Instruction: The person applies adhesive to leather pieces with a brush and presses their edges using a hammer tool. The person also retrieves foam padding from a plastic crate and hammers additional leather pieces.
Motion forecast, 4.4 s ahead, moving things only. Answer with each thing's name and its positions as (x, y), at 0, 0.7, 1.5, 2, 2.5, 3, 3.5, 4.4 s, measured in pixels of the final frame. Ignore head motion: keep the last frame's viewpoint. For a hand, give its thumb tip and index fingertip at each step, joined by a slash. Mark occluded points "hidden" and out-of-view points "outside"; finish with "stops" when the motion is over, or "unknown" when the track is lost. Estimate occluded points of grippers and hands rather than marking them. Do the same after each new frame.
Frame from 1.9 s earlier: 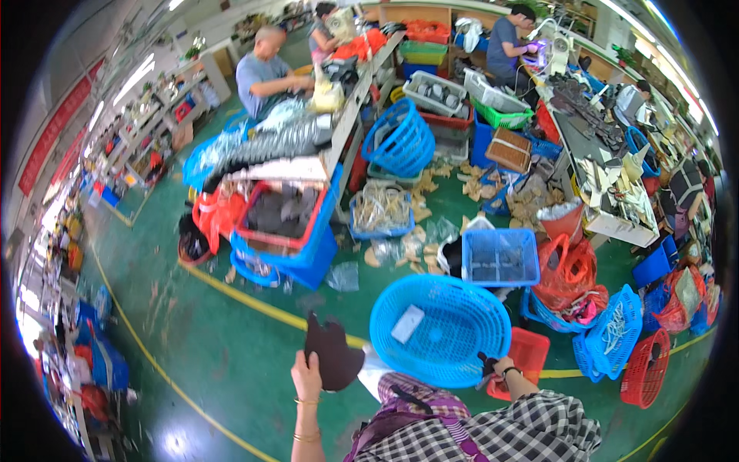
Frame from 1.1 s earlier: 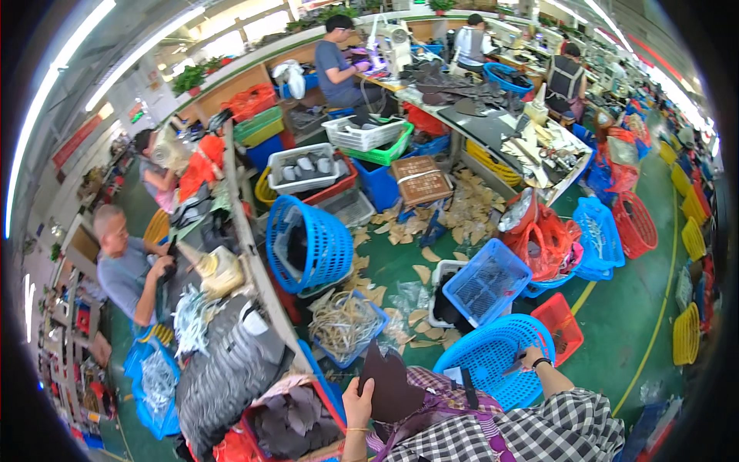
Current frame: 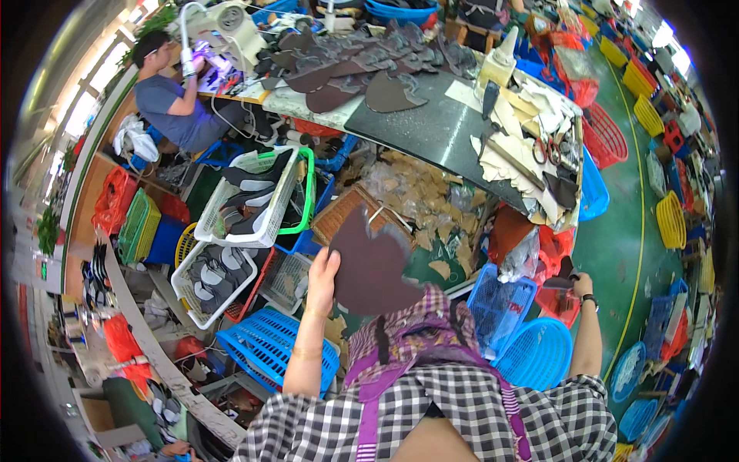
maroon leather shoe upper: (372, 268) (406, 148) (432, 138) (413, 123) stops
olive-brown leather shoe upper: (393, 94) (393, 94) (389, 102) (380, 93) (427, 125) (435, 127) (437, 123) (409, 107)
small dark leather scrap: (560, 278) (560, 188) stops
black glue brush: (490, 99) (490, 99) (490, 99) (490, 102) (505, 80) (498, 80) (500, 85) (446, 89)
left hand: (337, 253)/(343, 247) (384, 116)/(391, 116) (378, 103)/(372, 97) (360, 87)/(356, 85) (409, 116)/(406, 115) (421, 116)/(417, 100) (424, 142)/(434, 132) (389, 140)/(409, 127)
right hand: (573, 280)/(572, 278) (602, 223)/(608, 217) (445, 143)/(447, 146) (491, 123)/(485, 114) (503, 88)/(506, 78) (491, 72)/(502, 83) (493, 75)/(506, 84) (455, 86)/(455, 87)

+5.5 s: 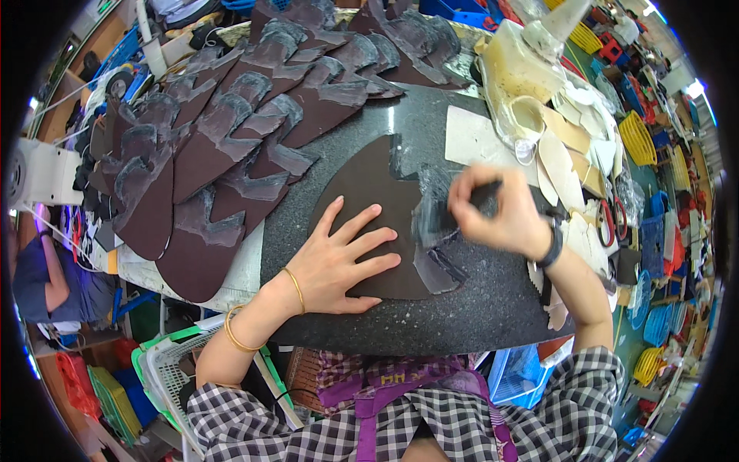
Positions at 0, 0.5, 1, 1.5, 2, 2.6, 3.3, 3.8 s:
olive-brown leather shoe upper: (381, 219) (381, 219) (381, 219) (184, 24) (195, 127) stops
black glue brush: (453, 210) (414, 153) (478, 208) (539, 116) (515, 150) (498, 204) (490, 279) (432, 157)
left hand: (371, 299)/(396, 262) (377, 311)/(402, 273) (385, 294)/(400, 261) (148, 85)/(146, 62) (268, 197)/(287, 148) (389, 312)/(416, 277) (392, 304)/(405, 273) (401, 310)/(409, 278)
right hand: (461, 216)/(472, 209) (414, 150)/(416, 141) (489, 196)/(483, 183) (533, 108)/(549, 115) (529, 124)/(519, 130) (498, 202)/(498, 196) (491, 283)/(496, 271) (440, 157)/(438, 151)

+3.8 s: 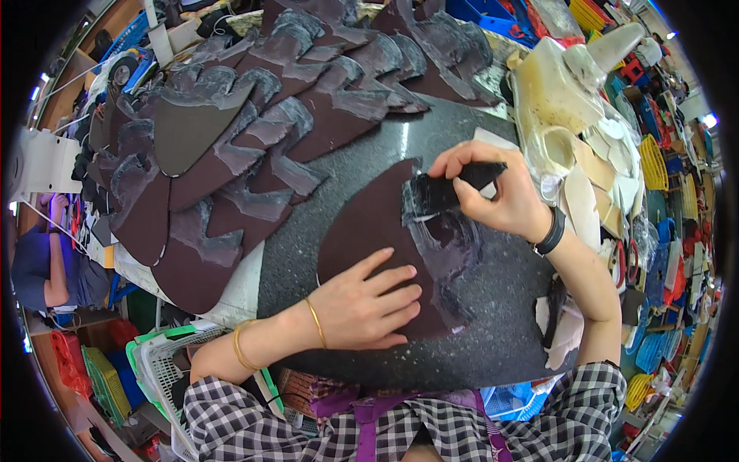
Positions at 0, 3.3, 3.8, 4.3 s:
black glue brush: (453, 188) (557, 179) stops
maroon leather shoe upper: (201, 263) (201, 263) (190, 254) (302, 327)
left hand: (400, 339)/(413, 309) (346, 309)/(367, 285) (226, 279)/(210, 256) (342, 328)/(339, 316)

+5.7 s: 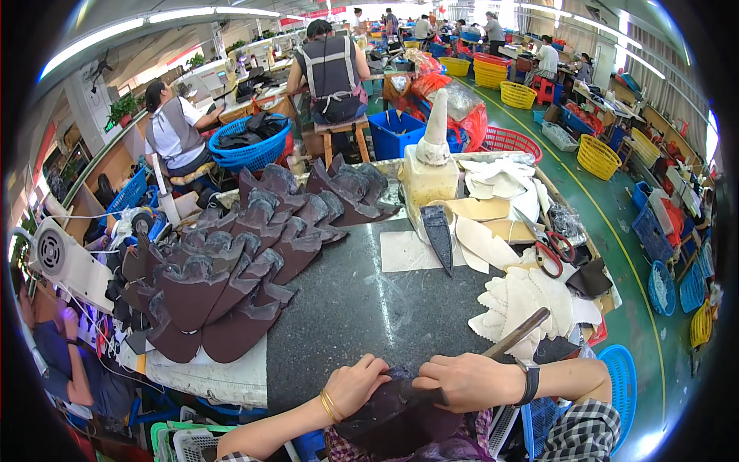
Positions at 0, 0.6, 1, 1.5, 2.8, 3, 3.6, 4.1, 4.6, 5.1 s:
wooden-handled hammer: (491, 352) (463, 397) (455, 405) (450, 378) (452, 372) (454, 377) (460, 388) (457, 359) (443, 346) (442, 356)
maroon leather shoe upper: (398, 416) (379, 400) (391, 387) (390, 393) (397, 388) (397, 389) (395, 392) (388, 385) (381, 380) (372, 376)
left hand: (389, 381)/(383, 371) (407, 378)/(404, 371) (394, 376)/(400, 369) (387, 377)/(394, 370) (387, 390)/(394, 378) (382, 388)/(389, 376) (378, 380)/(381, 370) (385, 372)/(396, 362) (371, 374)/(377, 365) (370, 371)/(372, 357)
right hand: (439, 398)/(421, 385) (441, 408)/(438, 397) (448, 413)/(438, 394) (438, 384)/(434, 369) (441, 379)/(436, 363) (441, 386)/(438, 367) (448, 395)/(439, 378) (451, 363)/(447, 350) (436, 356)/(427, 343) (430, 367)/(425, 350)

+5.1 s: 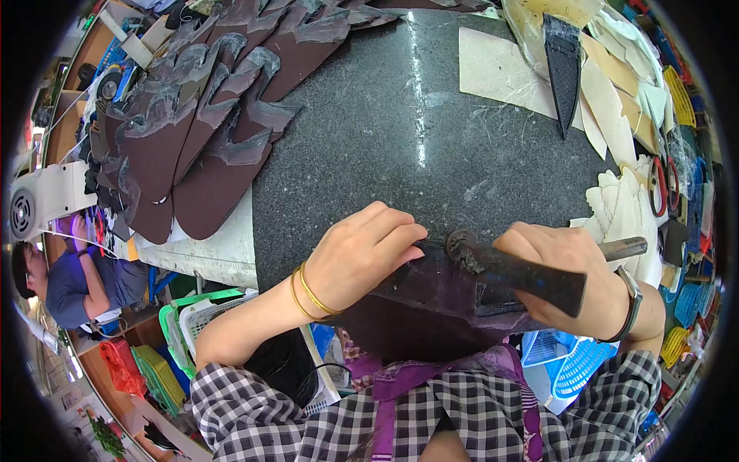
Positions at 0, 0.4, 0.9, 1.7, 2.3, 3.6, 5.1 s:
wooden-handled hammer: (529, 271) (530, 260) (513, 251) (504, 245) (500, 265) (515, 223) (591, 212)
maroon leather shoe upper: (427, 306) (426, 305) (437, 307) (436, 311) (434, 313) (439, 304) (467, 136)
maroon leather shoe upper: (217, 185) (217, 185) (217, 185) (217, 185) (217, 185) (217, 185) (465, 343)
left hand: (412, 253)/(422, 235) (408, 248)/(415, 235) (405, 265)/(414, 251) (402, 270)/(406, 259) (403, 277)/(406, 263) (414, 272)/(426, 240) (432, 312)/(441, 275)
right hand: (509, 286)/(514, 259) (508, 279)/(513, 253) (496, 264)/(498, 234) (487, 258)/(488, 231) (481, 278)/(486, 247) (501, 232)/(497, 219) (576, 231)/(575, 214)

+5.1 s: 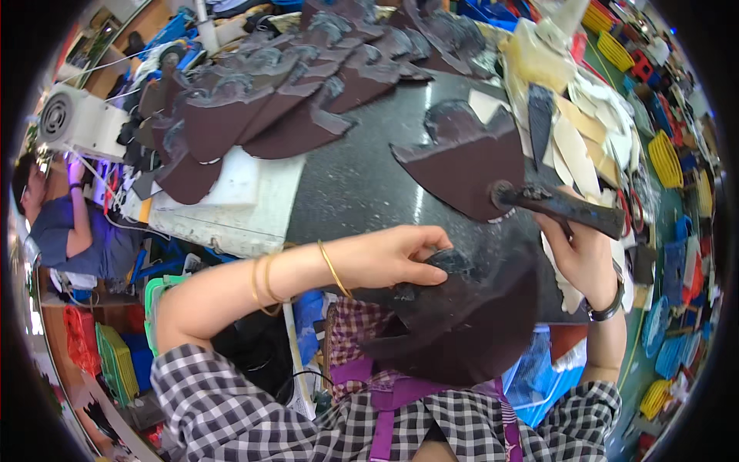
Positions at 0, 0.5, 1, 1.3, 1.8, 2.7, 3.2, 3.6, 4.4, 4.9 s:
wooden-handled hammer: (557, 206) (514, 311) (516, 311) (516, 281) (516, 282) (515, 274) (513, 269) (534, 293) (543, 280) (535, 277)
maroon leather shoe upper: (464, 318) (452, 314) (454, 307) (453, 308) (455, 306) (457, 307) (459, 307) (462, 312) (453, 293) (449, 286)
left hand: (443, 275)/(449, 251) (453, 266)/(453, 256) (439, 262)/(449, 258) (435, 266)/(445, 262) (436, 262)/(445, 252) (427, 273)/(440, 263) (429, 275)/(444, 265) (445, 251)/(454, 240) (456, 253)/(469, 248) (443, 261)/(464, 252)
right hand: (547, 220)/(545, 208) (499, 318)/(503, 297) (510, 322)/(503, 294) (501, 286)/(504, 268) (501, 290)/(506, 271) (504, 286)/(504, 260) (502, 278)/(503, 252) (518, 299)/(519, 284) (526, 283)/(534, 276) (525, 284)/(528, 264)

